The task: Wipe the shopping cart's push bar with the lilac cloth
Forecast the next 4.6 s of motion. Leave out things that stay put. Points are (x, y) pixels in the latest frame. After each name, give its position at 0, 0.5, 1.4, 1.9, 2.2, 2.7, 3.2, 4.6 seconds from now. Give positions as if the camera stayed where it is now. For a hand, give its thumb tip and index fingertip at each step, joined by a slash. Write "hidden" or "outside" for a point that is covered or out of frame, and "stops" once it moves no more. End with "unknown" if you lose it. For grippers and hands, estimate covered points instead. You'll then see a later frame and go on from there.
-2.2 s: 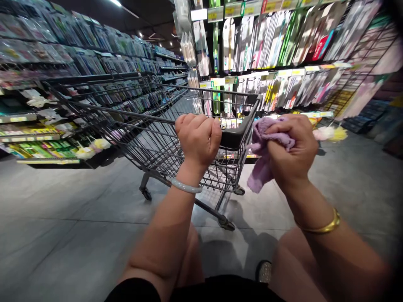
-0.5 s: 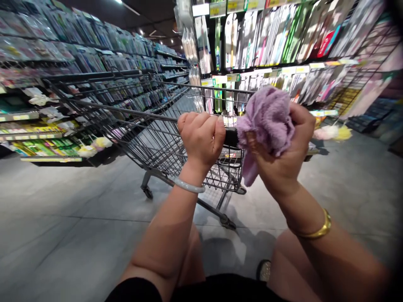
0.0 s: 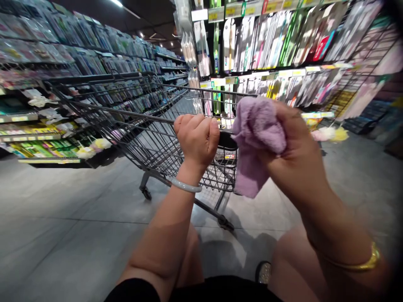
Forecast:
lilac cloth: (255, 137) (244, 128) (250, 120) (254, 112) (258, 114) (249, 119) (257, 116) (259, 117)
right hand: (257, 143)/(268, 98) (240, 139)/(235, 127) (240, 143)/(242, 124) (246, 136)/(244, 127) (250, 133)/(248, 125) (244, 142)/(241, 132) (251, 133)/(250, 124) (253, 134)/(252, 124)

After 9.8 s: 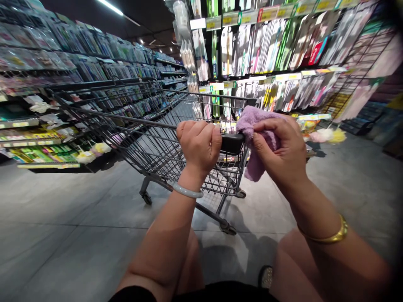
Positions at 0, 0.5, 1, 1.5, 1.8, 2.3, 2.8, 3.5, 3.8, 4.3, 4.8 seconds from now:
lilac cloth: (258, 128) (258, 127) (256, 128) (254, 130) (256, 129) (255, 129) (254, 128) (262, 125) (255, 125) (258, 115) (258, 118)
black wire shopping cart: (174, 148) (174, 147) (175, 148) (175, 147) (175, 147) (174, 148) (175, 147) (176, 147) (175, 147) (181, 144) (182, 143)
left hand: (218, 129)/(215, 140) (218, 129)/(215, 140) (218, 129)/(215, 139) (218, 129)/(215, 140) (218, 129)/(215, 140) (218, 129)/(216, 139) (219, 127)/(219, 137) (238, 134)/(233, 140) (237, 133)/(231, 142) (237, 131)/(231, 142) (231, 131)/(225, 145)
right hand: (255, 137)/(254, 130) (256, 135)/(257, 129) (256, 138)/(256, 130) (253, 142)/(254, 132) (253, 140)/(254, 130) (254, 140)/(253, 131) (251, 144)/(250, 134) (259, 136)/(259, 127) (253, 140)/(252, 129) (253, 126)/(254, 117) (253, 121)/(253, 117)

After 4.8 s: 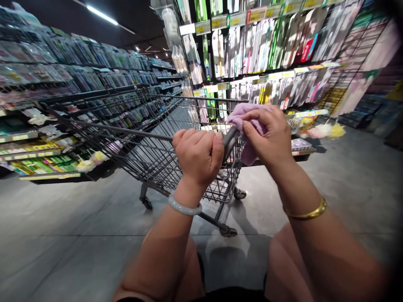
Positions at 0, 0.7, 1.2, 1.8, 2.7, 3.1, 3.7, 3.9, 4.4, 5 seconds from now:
lilac cloth: (247, 122) (219, 128) (216, 136) (221, 147) (211, 158) (204, 165) (216, 162) (212, 170) (200, 166) (205, 152)
black wire shopping cart: (170, 152) (162, 150) (161, 151) (159, 152) (155, 152) (153, 152) (155, 150) (155, 150) (156, 147) (156, 145)
left hand: (219, 137)/(215, 151) (189, 139)/(188, 157) (205, 136)/(198, 147) (203, 134)/(192, 153) (189, 130)/(184, 152) (184, 131)/(178, 153) (202, 138)/(198, 130) (203, 138)/(198, 131) (196, 137)/(182, 138) (188, 135)/(178, 146)
right hand: (242, 125)/(242, 120) (218, 138)/(215, 132) (216, 145)/(216, 140) (222, 152)/(223, 149) (213, 167)/(211, 163) (206, 174)/(204, 170) (212, 166)/(210, 163) (206, 173)/(204, 169) (200, 175)/(198, 172) (206, 158)/(203, 155)

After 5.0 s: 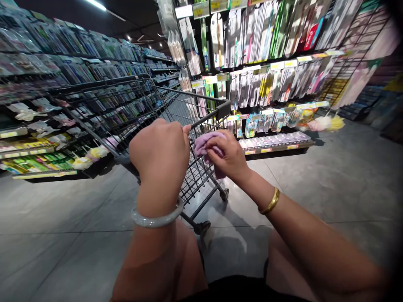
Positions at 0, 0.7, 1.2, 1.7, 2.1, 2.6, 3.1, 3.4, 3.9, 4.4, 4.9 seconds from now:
lilac cloth: (208, 146) (189, 141) (184, 141) (185, 153) (196, 153) (184, 178) (180, 184) (198, 160) (203, 160) (202, 158) (202, 152)
black wire shopping cart: (156, 138) (138, 147) (137, 149) (134, 150) (137, 146) (136, 145) (134, 146) (135, 145) (136, 144) (140, 143) (140, 142)
left hand: (190, 127)/(179, 140) (170, 134)/(164, 150) (169, 131)/(161, 149) (166, 135)/(163, 144) (175, 132)/(172, 140) (173, 130)/(170, 140) (172, 129)/(169, 140) (170, 130)/(168, 139) (168, 129)/(167, 139) (191, 130)/(187, 123) (193, 130)/(185, 127)
right hand: (208, 151)/(205, 149) (192, 144)/(190, 139) (187, 152)/(183, 147) (186, 168)/(180, 166) (196, 165)/(193, 162) (185, 182)/(177, 173) (184, 191)/(176, 188) (200, 171)/(194, 163) (205, 168)/(200, 160) (204, 165)/(199, 156) (203, 158)/(198, 149)

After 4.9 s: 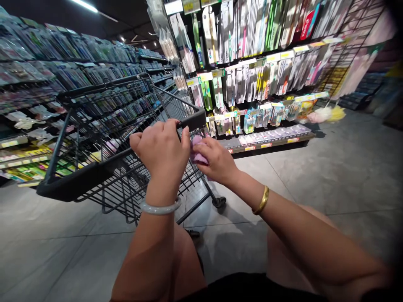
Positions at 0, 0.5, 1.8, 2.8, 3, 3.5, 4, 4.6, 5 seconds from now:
lilac cloth: (199, 151) (195, 133) (207, 122) (192, 147) (192, 149) (195, 148) (198, 146) (199, 130) (190, 158)
black wire shopping cart: (133, 143) (138, 143) (127, 150) stops
left hand: (187, 128)/(179, 126) (185, 127)/(177, 130) (169, 130)/(168, 140) stops
right hand: (200, 157)/(194, 147) (200, 142)/(193, 130) (210, 130)/(205, 117) (194, 157)/(188, 148) (194, 160)/(187, 151) (196, 158)/(190, 150) (199, 154)/(195, 148) (202, 144)/(195, 134) (190, 164)/(186, 159)

